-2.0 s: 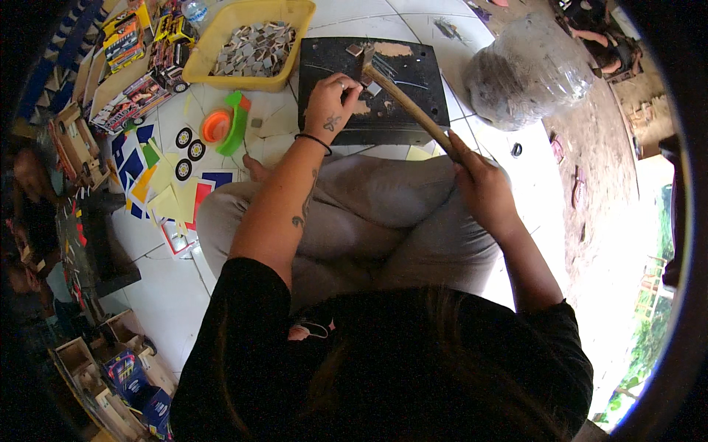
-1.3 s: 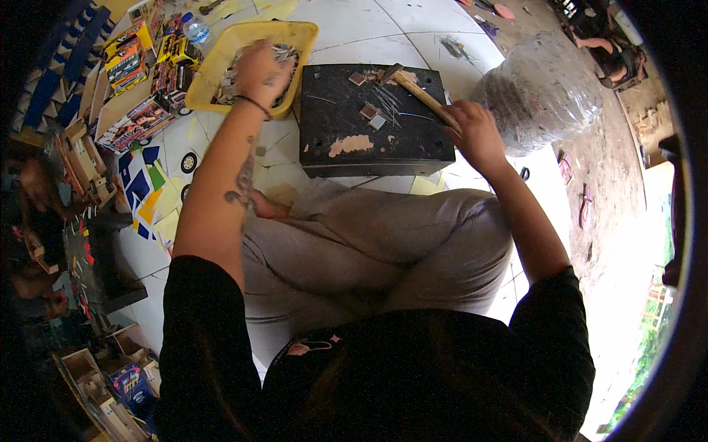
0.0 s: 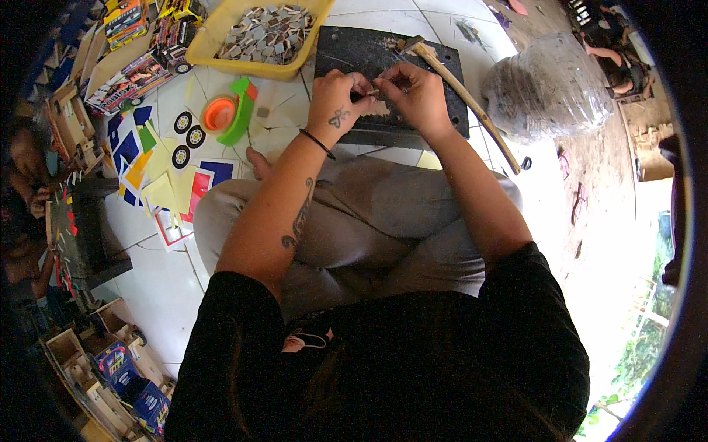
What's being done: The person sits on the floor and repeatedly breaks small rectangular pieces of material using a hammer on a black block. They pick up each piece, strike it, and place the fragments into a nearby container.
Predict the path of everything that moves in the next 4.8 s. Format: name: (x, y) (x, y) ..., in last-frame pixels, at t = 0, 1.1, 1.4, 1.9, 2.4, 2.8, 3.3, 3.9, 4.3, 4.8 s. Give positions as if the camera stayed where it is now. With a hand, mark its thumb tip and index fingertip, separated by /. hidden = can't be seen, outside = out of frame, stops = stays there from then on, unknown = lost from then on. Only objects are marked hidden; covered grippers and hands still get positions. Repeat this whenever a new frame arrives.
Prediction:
wooden-handled hammer: (465, 97) (442, 68) (456, 80) (451, 105) (443, 122) (480, 85) (464, 95) (483, 113) stops
small square chip, brown and grey: (371, 92) (373, 87) (373, 85) (374, 86) (373, 86) (373, 87) (399, 89) (402, 83) (403, 85) (384, 100)
left hand: (371, 99)/(365, 91) (378, 89)/(372, 88) (378, 88)/(372, 91) (378, 87)/(371, 89) (377, 88)/(370, 89) (377, 88)/(372, 85) (397, 96)/(393, 97) (400, 88)/(403, 112) (401, 94)/(399, 118) (382, 103)/(383, 96)
right hand: (380, 83)/(385, 82) (428, 89)/(431, 62) (479, 126)/(483, 96) (483, 190)/(484, 149) (485, 196)/(484, 153) (501, 152)/(503, 129) (475, 110)/(482, 95) (413, 73)/(406, 83) (418, 73)/(410, 87) (417, 80)/(420, 71)

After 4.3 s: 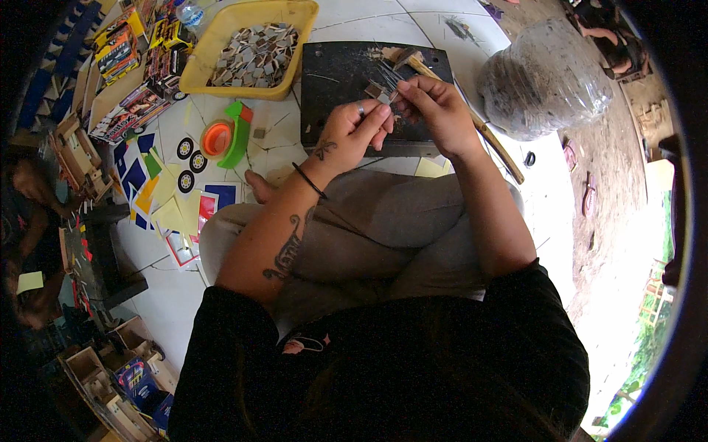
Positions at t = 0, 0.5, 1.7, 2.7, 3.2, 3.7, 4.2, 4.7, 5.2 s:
wooden-handled hammer: (471, 116) (471, 116) (418, 119) (424, 124) (437, 113) (452, 93) (461, 106) stops
small square chip, brown and grey: (385, 98) (371, 114) hidden hidden hidden hidden hidden hidden hidden
small brown square chip: (373, 90) (373, 90) (373, 90) (373, 90) (373, 90) (373, 90) (369, 90) (344, 105) (352, 104)
left hand: (385, 108)/(386, 131) (371, 117)/(371, 109) (360, 96)/(354, 95) (359, 100)/(354, 100) (361, 101)/(355, 96) (263, 50)/(249, 44) (373, 96)/(365, 83) (348, 109)/(347, 98) (355, 111)/(349, 102)
right hand: (400, 84)/(394, 99) (403, 89)/(406, 79) (475, 198)/(467, 153) (475, 199)/(467, 159) (482, 182)/(478, 146) (478, 129)/(482, 115) (395, 95)/(399, 91) (400, 80)/(404, 80) (363, 90)/(368, 88)

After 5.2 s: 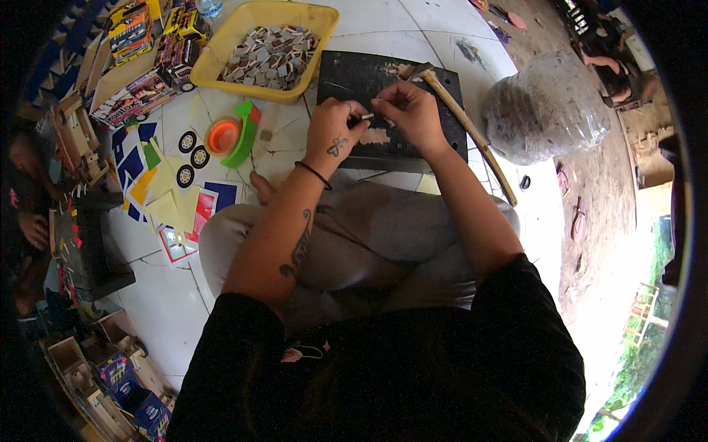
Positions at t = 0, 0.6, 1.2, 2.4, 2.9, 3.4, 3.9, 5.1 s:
wooden-handled hammer: (469, 126) (469, 126) (469, 126) (469, 126) (469, 126) (464, 116) (446, 138) (434, 137)
right hand: (377, 103)/(382, 102) (375, 107)/(382, 106) (375, 105)/(379, 105) (377, 106)/(380, 104) (372, 109)/(377, 108) (483, 151)/(488, 126) (478, 208)/(478, 169) (476, 211)/(468, 172)

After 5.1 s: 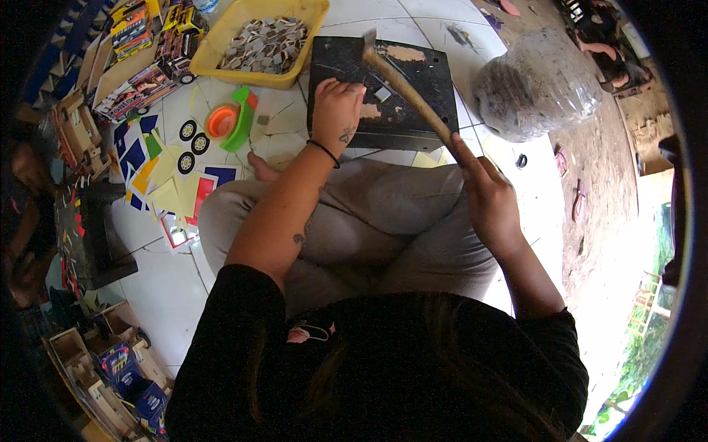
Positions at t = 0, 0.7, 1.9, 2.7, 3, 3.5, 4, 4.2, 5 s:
wooden-handled hammer: (418, 102) (425, 98) (461, 100) (461, 100) (461, 100) (461, 100) (461, 100) (461, 100) (442, 93)
small grey square chip: (383, 94) (383, 94) (382, 93) (360, 94) (363, 96) (365, 97) (365, 97) (363, 92) hidden
thin metal nail: hidden hidden hidden (394, 78) (384, 84) (369, 86) (367, 87) (367, 84) (367, 78)
left hand: (364, 91)/(360, 89) (363, 92)/(360, 90) (379, 96)/(366, 84) (358, 100)/(357, 90) (360, 100)/(358, 91) (363, 102)/(358, 96) (364, 101)/(356, 93) (365, 94)/(359, 88) (366, 90)/(363, 90)
right hand: (467, 176)/(455, 137) (466, 174)/(456, 136) (392, 83)/(395, 73) (390, 77)/(394, 77) (384, 79)/(383, 72) (372, 83)/(376, 79) (371, 83)/(372, 78) (367, 85)/(369, 80) (478, 153)/(472, 125)

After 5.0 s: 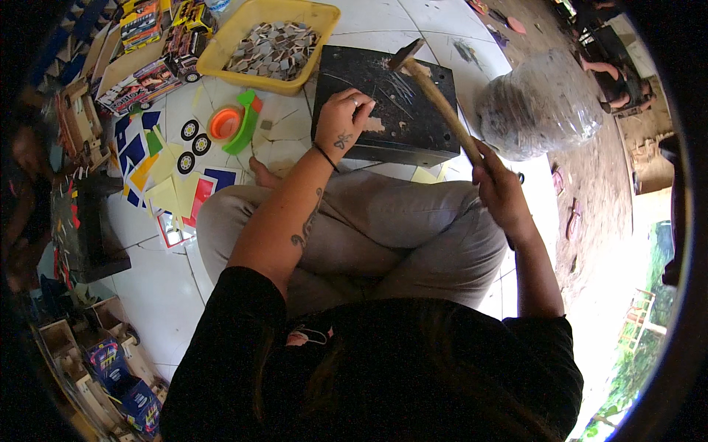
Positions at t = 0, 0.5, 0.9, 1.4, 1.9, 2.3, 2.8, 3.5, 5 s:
wooden-handled hammer: (447, 112) (430, 123) (434, 115) (458, 107) (476, 135) (476, 135) (476, 135) (460, 120) (428, 125)
small grey square chip: hidden hidden hidden (376, 108) (387, 134) (396, 115) (402, 118) hidden hidden
thin metal nail: (374, 91) (374, 91) (373, 92) (378, 82) (396, 106) (403, 105) (407, 109) hidden hidden
left hand: (372, 103)/(369, 103) (370, 102)/(366, 102) (371, 104)/(367, 103) (377, 99)/(379, 102) (389, 106)/(403, 121) (398, 111)/(403, 123) (401, 117)/(404, 133) (372, 102)/(368, 99) (367, 103)/(365, 102)
right hand: (479, 172)/(474, 144) (467, 186)/(461, 144) (465, 181)/(465, 141) (478, 143)/(484, 132) (400, 97)/(397, 98) (409, 96)/(405, 101) (414, 99)/(407, 109) (475, 156)/(480, 128) (460, 200)/(462, 161)

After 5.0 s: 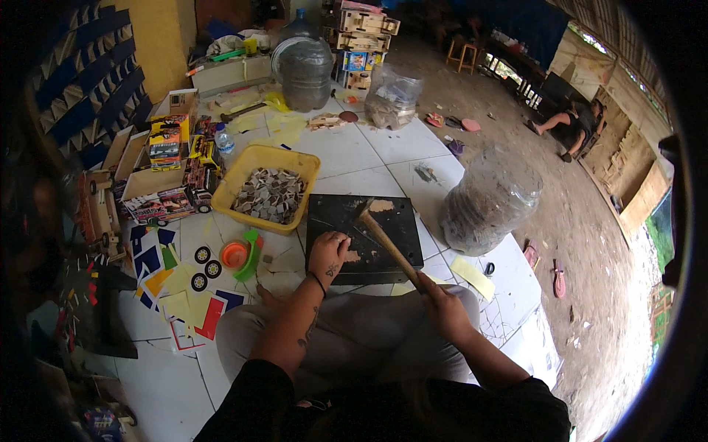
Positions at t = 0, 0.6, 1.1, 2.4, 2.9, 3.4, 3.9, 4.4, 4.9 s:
wooden-handled hammer: (392, 249) (384, 254) (373, 252) (390, 232) (404, 220) (406, 228) stops
left hand: (346, 239)/(344, 238) (342, 238)/(338, 242) (342, 236)/(338, 238) (344, 239)/(340, 237) (299, 199)/(291, 198) (270, 212)/(259, 212) (217, 203)/(211, 187) (266, 289)/(271, 261) (258, 284)/(256, 257)
right hand: (426, 300)/(422, 269) (420, 301)/(414, 273) (416, 299)/(406, 269) (426, 283)/(423, 255) (433, 251)/(437, 239) (428, 255)/(429, 242) (431, 244)/(441, 230) (435, 240)/(445, 228) (426, 246)/(437, 229)

